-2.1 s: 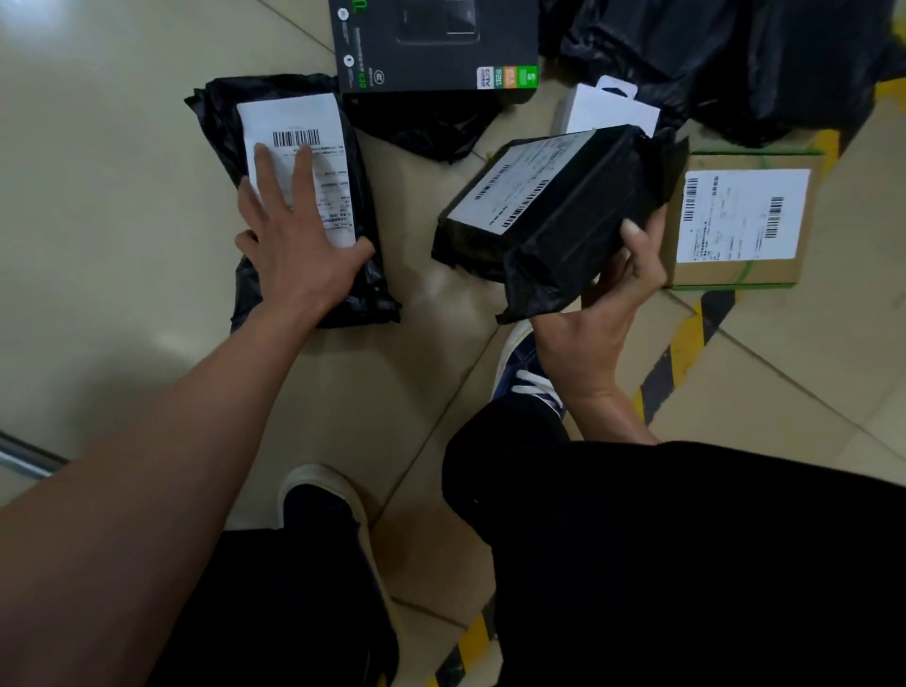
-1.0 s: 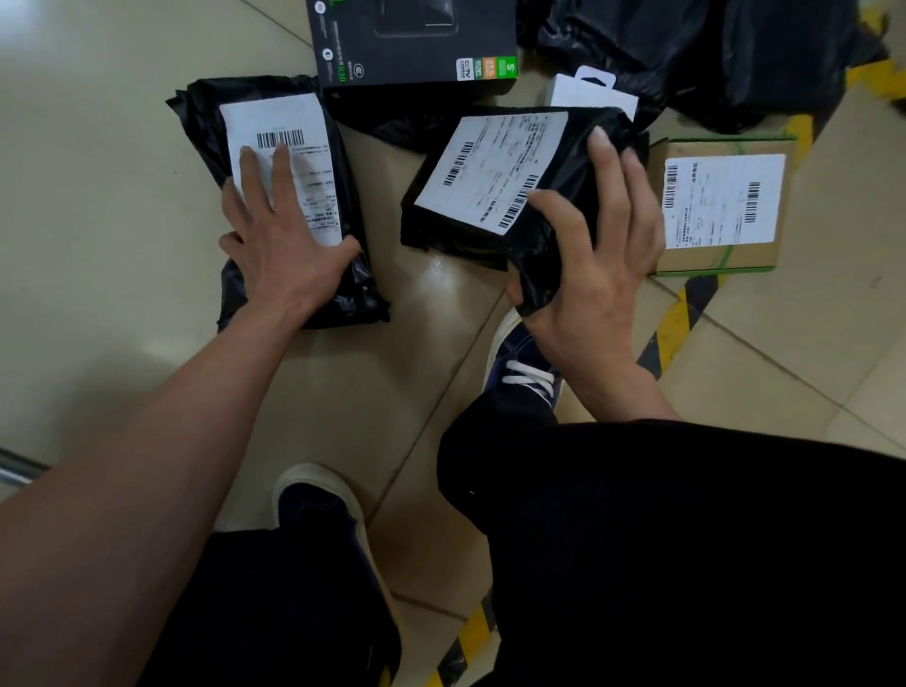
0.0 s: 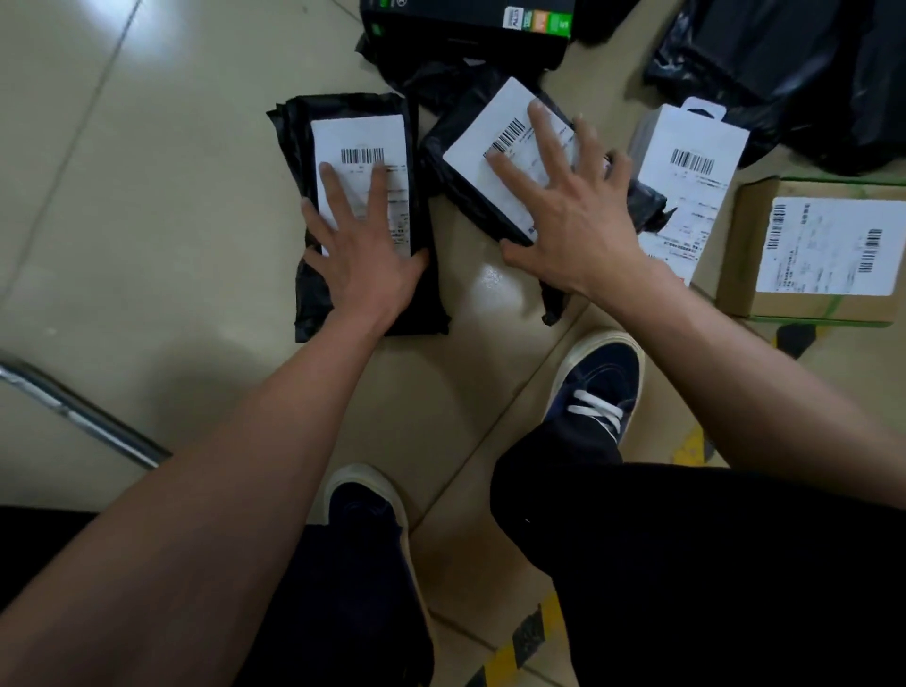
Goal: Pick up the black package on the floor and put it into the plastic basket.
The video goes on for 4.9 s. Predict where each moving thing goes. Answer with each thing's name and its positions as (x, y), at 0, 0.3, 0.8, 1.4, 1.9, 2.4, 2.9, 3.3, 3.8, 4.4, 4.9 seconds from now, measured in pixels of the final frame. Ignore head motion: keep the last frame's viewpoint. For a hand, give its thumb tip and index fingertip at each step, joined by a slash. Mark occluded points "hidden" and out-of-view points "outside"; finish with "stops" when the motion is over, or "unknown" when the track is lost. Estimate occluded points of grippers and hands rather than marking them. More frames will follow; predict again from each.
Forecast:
black plastic package with white label: (360, 215) (344, 215) (270, 190) hidden hidden hidden hidden hidden hidden hidden hidden
black plastic package with white label: (531, 177) (525, 181) (559, 102) hidden hidden hidden hidden hidden hidden hidden hidden
left hand: (424, 250)/(375, 165) (404, 247)/(364, 168) (381, 222)/(299, 116) unknown
right hand: (504, 246)/(501, 148) (498, 240)/(502, 155) (547, 218)/(543, 86) unknown

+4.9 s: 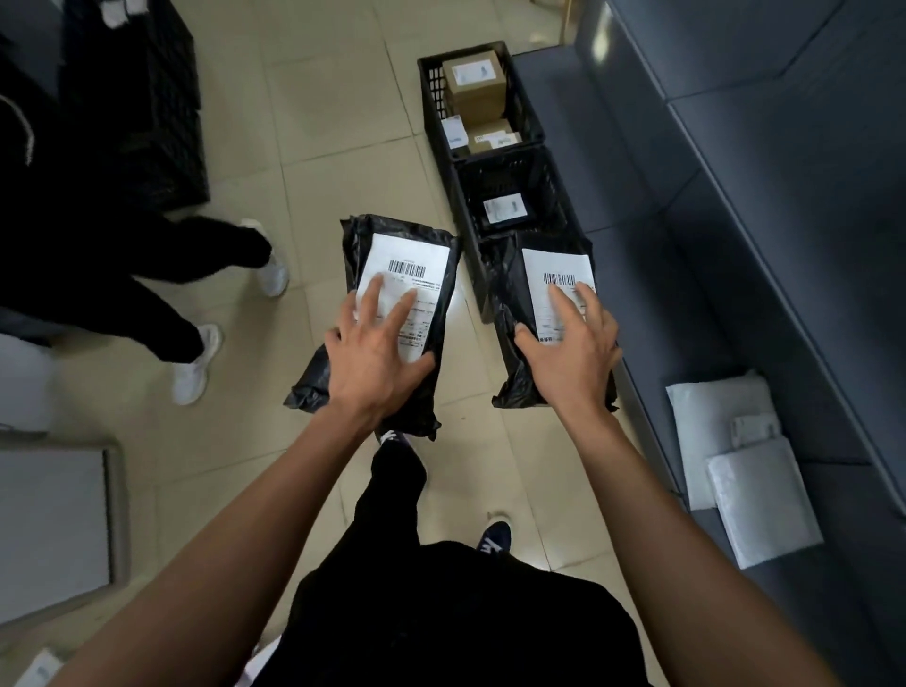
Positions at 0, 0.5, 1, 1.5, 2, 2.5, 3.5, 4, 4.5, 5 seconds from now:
black plastic package with white label: (388, 323) (413, 178) (504, 95) (508, 100) (498, 170) (504, 194) (508, 206) (509, 205) (523, 196) (523, 196)
black plastic package with white label: (552, 320) (539, 225) (593, 164) (567, 177) (525, 228) (519, 233) (521, 239) (520, 236) (530, 229) (530, 229)
left hand: (432, 356)/(410, 293) (443, 211)/(441, 159) (523, 126)/(533, 88) (514, 124)/(533, 106) (497, 191)/(512, 177) (500, 210)/(516, 197) (498, 220)/(513, 212) (497, 220)/(513, 213) (513, 205)/(527, 204) (588, 255)/(607, 256)
right hand: (518, 327)/(551, 287) (509, 219)/(547, 203) (565, 149)/(602, 147) (549, 163)/(580, 174) (513, 221)/(538, 233) (510, 226)/(530, 233) (500, 250)/(518, 240) (499, 241)/(517, 238) (515, 233)/(521, 238) (592, 285)/(603, 288)

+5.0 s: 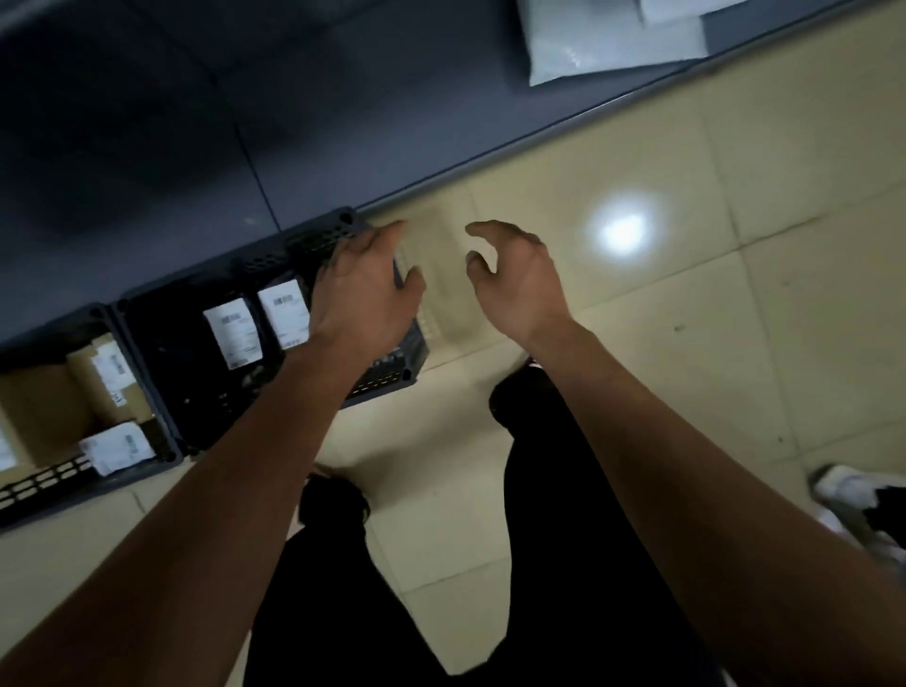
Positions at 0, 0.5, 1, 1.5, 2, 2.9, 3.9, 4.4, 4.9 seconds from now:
left hand: (414, 267)/(402, 221) (739, 206)/(745, 113) outside outside outside outside outside outside outside
right hand: (475, 255)/(468, 228) (889, 294)/(904, 218) outside outside outside outside outside outside outside

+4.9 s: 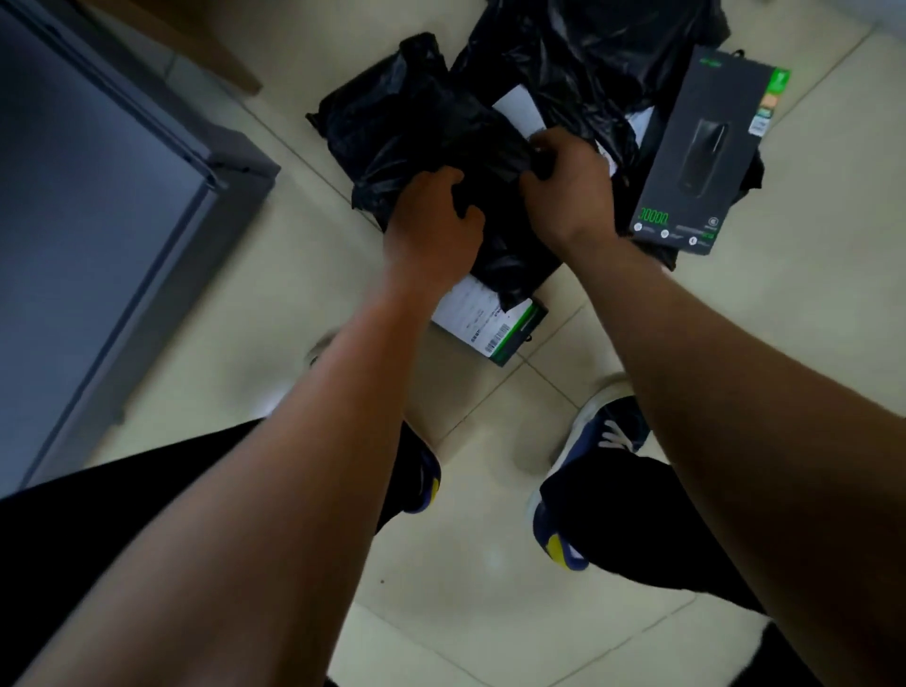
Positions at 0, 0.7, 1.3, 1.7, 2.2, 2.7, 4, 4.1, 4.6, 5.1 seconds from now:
black plastic package with white label: (442, 163) (442, 174) (385, 198) (374, 239) (386, 245) (387, 246) (381, 257) (370, 261) (367, 463) hidden
crinkled black plastic package with white label: (555, 99) (555, 99) (555, 99) (555, 99) (555, 99) (517, 159) (523, 156) (538, 159) hidden hidden
left hand: (470, 205)/(455, 169) (450, 173)/(426, 155) (355, 207)/(357, 204) (341, 253)/(332, 255) (340, 276)/(347, 253) (399, 244)/(347, 231) (436, 251)/(368, 217) (434, 262)/(360, 213) outside/(332, 479) unknown
right hand: (531, 176)/(529, 146) (505, 192)/(495, 200) (407, 222)/(391, 211) (416, 261)/(390, 238) (432, 267)/(424, 236) (494, 232)/(513, 150) (480, 224)/(513, 136) (482, 230)/(526, 138) unknown

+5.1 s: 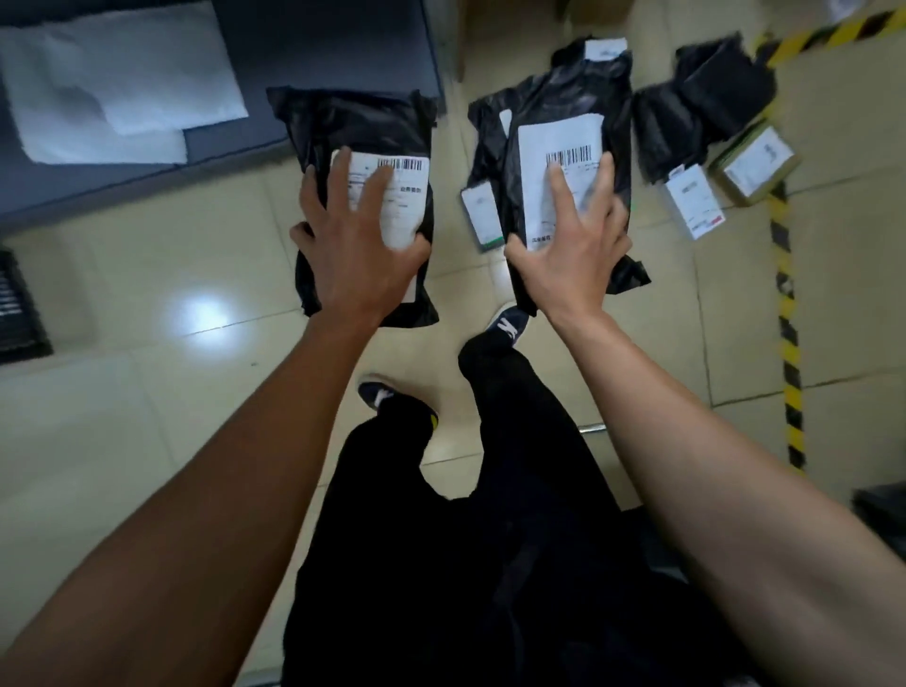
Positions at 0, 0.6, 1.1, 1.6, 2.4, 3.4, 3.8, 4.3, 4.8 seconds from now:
black plastic package with white label: (364, 205) outside outside outside outside outside outside outside outside
crinkled black plastic package with white label: (566, 184) outside outside outside outside outside outside outside outside
left hand: (419, 238)/(381, 174) outside outside outside outside outside outside outside outside
right hand: (513, 238)/(554, 170) (35, 451)/outside outside outside outside outside outside outside outside

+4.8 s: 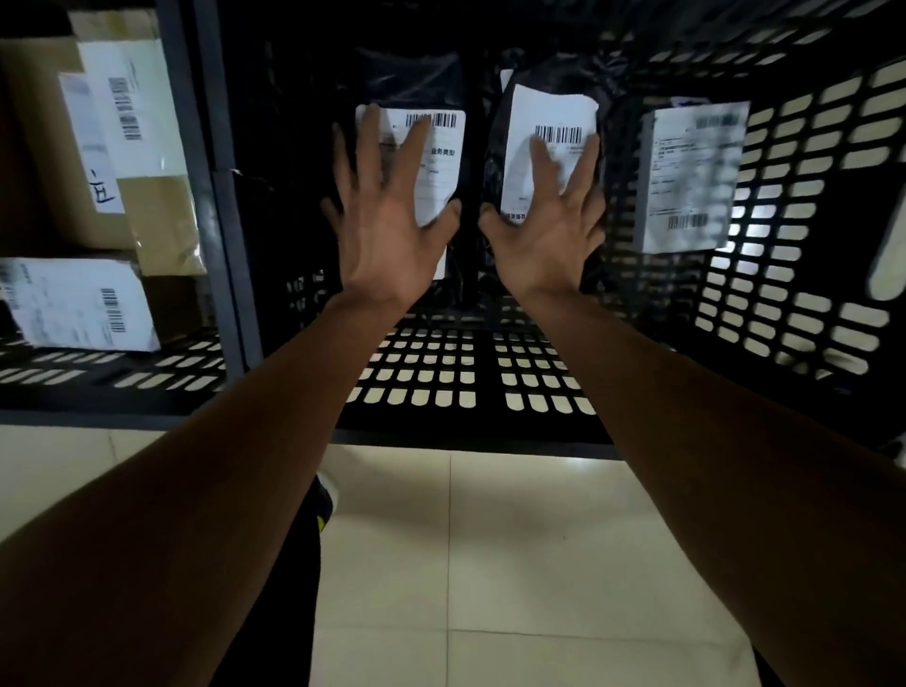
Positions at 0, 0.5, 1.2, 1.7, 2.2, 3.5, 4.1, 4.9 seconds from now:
black plastic package with white label: (408, 181) (408, 180) (408, 172) (418, 142) (418, 142) hidden hidden hidden
crinkled black plastic package with white label: (549, 167) (544, 168) (546, 166) (596, 131) (596, 131) hidden hidden hidden
left hand: (456, 202)/(416, 126) (451, 246)/(430, 186) (445, 222)/(434, 162) (709, 226)/(669, 153) unknown
right hand: (482, 207)/(538, 136) (514, 258)/(522, 192) (516, 266)/(514, 190) (821, 340)/(800, 262) unknown

